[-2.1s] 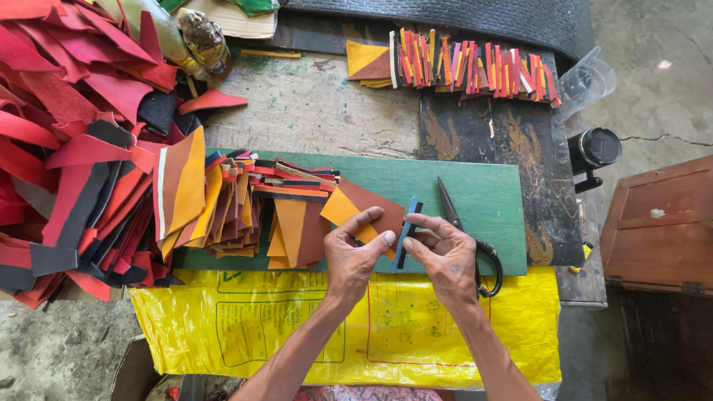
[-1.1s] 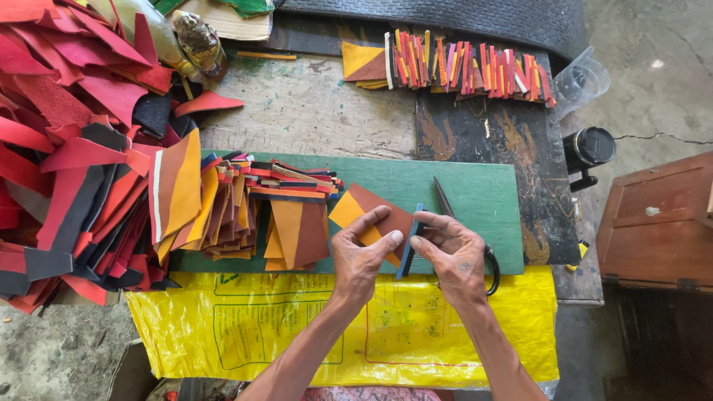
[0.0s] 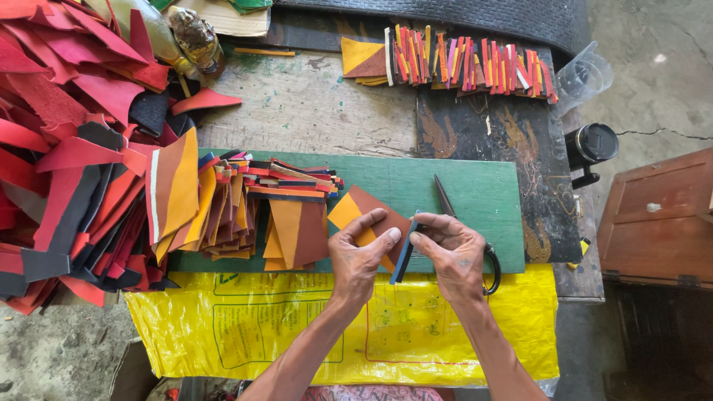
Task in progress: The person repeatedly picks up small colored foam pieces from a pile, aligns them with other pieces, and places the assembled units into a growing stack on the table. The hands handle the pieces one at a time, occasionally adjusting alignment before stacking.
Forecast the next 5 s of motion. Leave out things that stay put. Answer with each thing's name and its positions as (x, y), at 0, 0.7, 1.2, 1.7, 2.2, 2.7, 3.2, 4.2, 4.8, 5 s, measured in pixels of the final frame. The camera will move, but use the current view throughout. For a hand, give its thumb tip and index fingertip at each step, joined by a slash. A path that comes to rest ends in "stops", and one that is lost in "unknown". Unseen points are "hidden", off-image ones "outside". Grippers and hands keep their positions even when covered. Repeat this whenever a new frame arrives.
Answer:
brown foam panel with yellow diagonal wedge: (369, 223) (369, 222) (368, 223) (368, 223) (366, 222) (365, 223) (365, 221) (364, 214) (363, 206) (361, 208)
blue and black foam strip: (404, 248) (404, 249) (403, 248) (403, 249) (402, 248) (402, 250) (401, 251) (405, 239) (407, 229) (406, 229)
left hand: (396, 233)/(384, 212) (396, 233)/(384, 212) (396, 233)/(384, 212) (396, 233)/(384, 211) (394, 233)/(384, 211) (394, 233)/(383, 213) (394, 233)/(385, 218) (392, 227)/(382, 204) (395, 224)/(384, 198) (393, 220)/(382, 196)
right hand: (414, 237)/(418, 218) (413, 237)/(417, 219) (413, 238)/(417, 218) (413, 237)/(418, 217) (413, 235)/(419, 213) (413, 232)/(423, 204) (410, 232)/(427, 208) (410, 229)/(408, 229) (406, 229)/(404, 234) (403, 231)/(400, 233)

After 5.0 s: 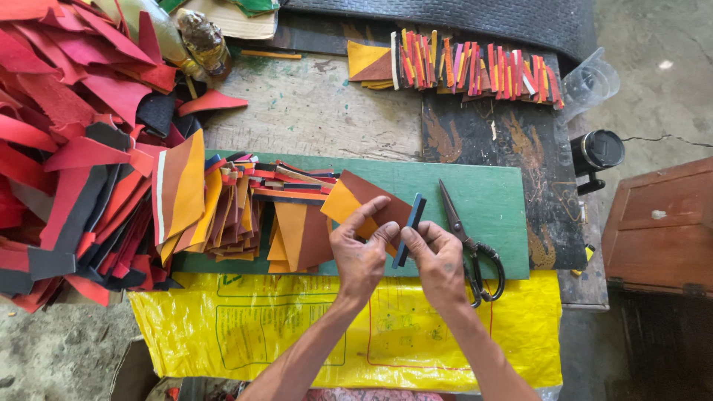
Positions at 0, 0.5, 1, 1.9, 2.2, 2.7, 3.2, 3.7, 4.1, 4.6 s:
brown foam panel with yellow diagonal wedge: (364, 208) (364, 206) (353, 235) (298, 231) stops
blue and black foam strip: (409, 229) (412, 214) (402, 223) (302, 189) stops
brown foam panel with yellow triangle: (369, 61) (369, 61) (369, 61) (369, 61) (369, 61) (369, 61) (369, 61) (369, 53) (359, 54) (401, 94)
cream and black foam strip: (396, 60) (396, 60) (396, 60) (396, 60) (396, 60) (396, 60) (396, 60) (404, 60) (387, 16) (445, 78)
left hand: (396, 221)/(385, 197) (399, 224)/(391, 203) (396, 250)/(384, 226) (305, 320)/(307, 303) (288, 269)/(294, 248) (361, 57)/(375, 42) (382, 85)/(407, 59) (392, 71)/(403, 66) (372, 36)/outside (417, 178)/(425, 128)
right hand: (406, 232)/(403, 234) (412, 241)/(406, 245) (415, 243)/(415, 238) (356, 207)/(354, 190) (368, 232)/(362, 220) (440, 96)/(436, 82) (416, 86)/(414, 54) (415, 92)/(413, 67) (420, 64)/(414, 53) (435, 121)/(453, 75)

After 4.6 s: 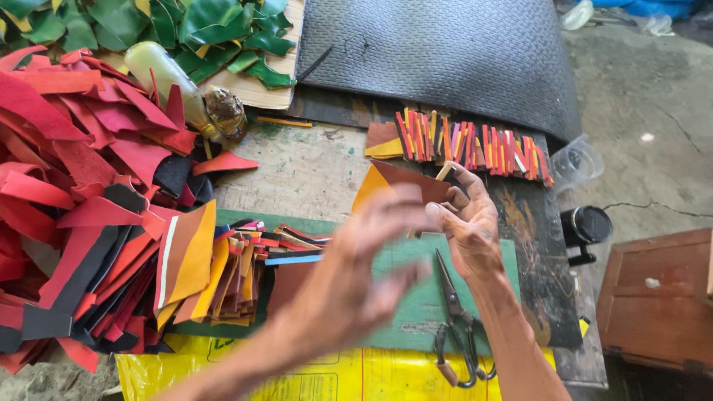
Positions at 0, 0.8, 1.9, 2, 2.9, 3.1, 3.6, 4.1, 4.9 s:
brown foam panel with yellow triangle: (399, 187) (381, 294) (373, 297) stops
cream and black foam strip: (439, 182) (441, 320) (421, 296) (418, 297) (417, 300) (417, 300) (420, 302) stops
left hand: (412, 277)/(420, 234) (398, 316)/(396, 288) (397, 314)/(382, 280) (397, 313)/(382, 279) (398, 314)/(382, 281) stops
right hand: (430, 208)/(447, 166) (446, 303)/(446, 289) (412, 317)/(427, 294) (412, 318)/(422, 291) stops

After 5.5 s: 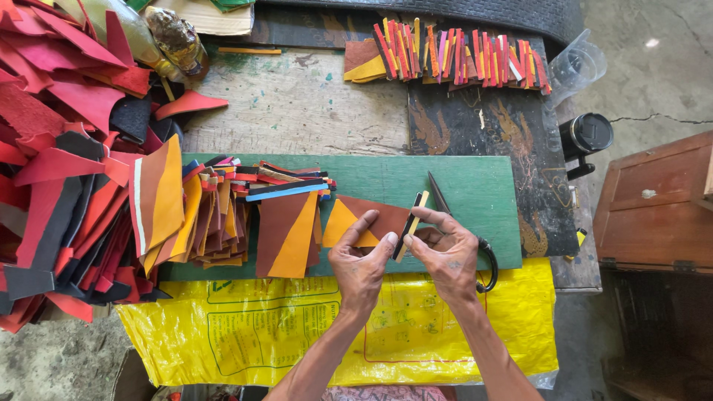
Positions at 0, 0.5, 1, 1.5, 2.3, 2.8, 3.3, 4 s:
brown foam panel with yellow triangle: (364, 224) (368, 226) (369, 226) (369, 227) (393, 256) (370, 270) stops
cream and black foam strip: (411, 225) (413, 229) (415, 229) (415, 230) (418, 253) (413, 254) (410, 257) (411, 262)
left hand: (393, 236)/(375, 211) (397, 235)/(379, 215) (397, 235)/(379, 215) (397, 235)/(383, 216) (403, 256)/(407, 203) (396, 260)/(407, 225) (393, 262)/(404, 225) (397, 254)/(404, 224)
right hand: (408, 239)/(414, 211) (413, 238)/(420, 208) (413, 235)/(421, 206) (412, 235)/(420, 208) (417, 261)/(421, 232) (413, 263)/(414, 229) (406, 264)/(410, 233) (409, 259)/(412, 234)

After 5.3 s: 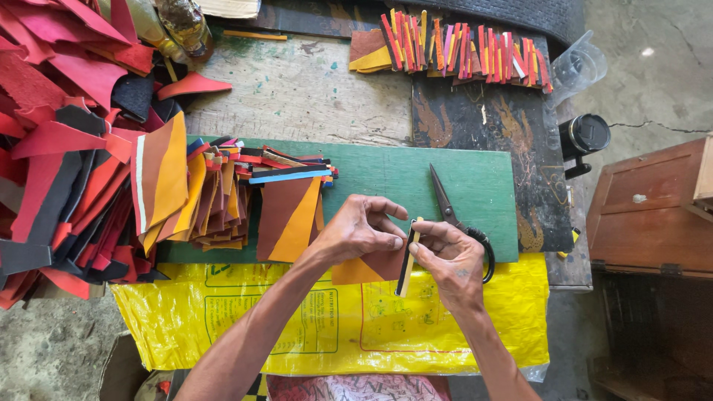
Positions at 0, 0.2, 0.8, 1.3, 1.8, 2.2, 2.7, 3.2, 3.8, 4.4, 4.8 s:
brown foam panel with yellow triangle: (369, 263) (369, 263) (382, 267) (381, 272) (380, 272) (383, 271) (323, 223) (285, 229) stops
cream and black foam strip: (409, 256) (408, 256) (420, 250) (417, 243) (413, 236) (395, 226) (333, 172) (277, 182) (274, 171) stops
brown and yellow foam panel: (370, 51) (370, 51) (370, 51) (370, 51) (370, 51) (370, 51) (370, 51) (370, 51) (370, 51) (383, 63) (389, 69)
left hand: (400, 243)/(405, 216) (399, 244)/(405, 220) (405, 247)/(399, 233) (402, 245)/(389, 245) (388, 254)/(381, 256) (391, 253)/(367, 264) (281, 275)/(271, 274) (235, 272)/(228, 269) (369, 54)/(379, 43) (391, 86)/(396, 61) (390, 59)/(403, 49)
right hand: (413, 247)/(416, 225) (412, 247)/(414, 227) (428, 240)/(417, 238) (423, 243)/(414, 243) (418, 243)/(412, 243) (406, 245)/(405, 252) (352, 192)/(352, 201) (293, 187)/(301, 168) (435, 117)/(444, 109) (432, 69)/(419, 39) (412, 66)/(407, 55)

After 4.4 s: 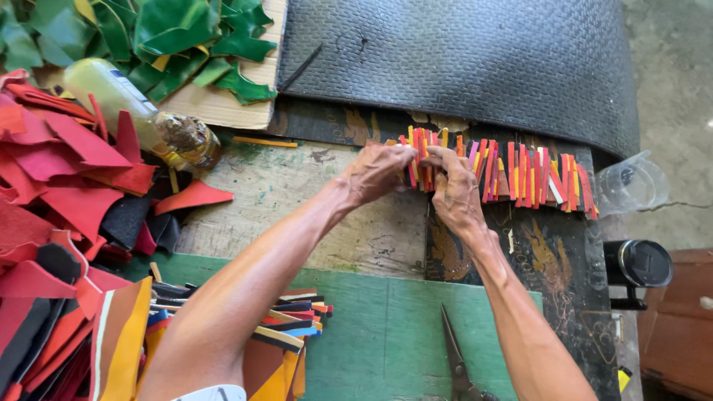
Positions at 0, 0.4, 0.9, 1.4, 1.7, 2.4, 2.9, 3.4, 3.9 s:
brown and yellow foam panel: (387, 181) (397, 173) (371, 172) (379, 340) (400, 363) outside (359, 385) (359, 388) (360, 381)
red and black foam strip: (409, 163) (410, 161) (392, 158) (397, 368) outside (446, 383) (414, 400) outside outside
left hand: (400, 183)/(407, 159) (399, 158)/(415, 147) (376, 160)/(383, 128) (368, 334)/(373, 277) outside outside/(345, 393) (382, 394)/(372, 356) stops
right hand: (445, 175)/(431, 145) (422, 173)/(418, 161) (435, 170)/(433, 163) (410, 301)/(408, 290) (461, 354)/(455, 342) (467, 370)/(467, 357) (422, 390)/(425, 365) (414, 390)/(412, 366) (407, 392)/(411, 367)

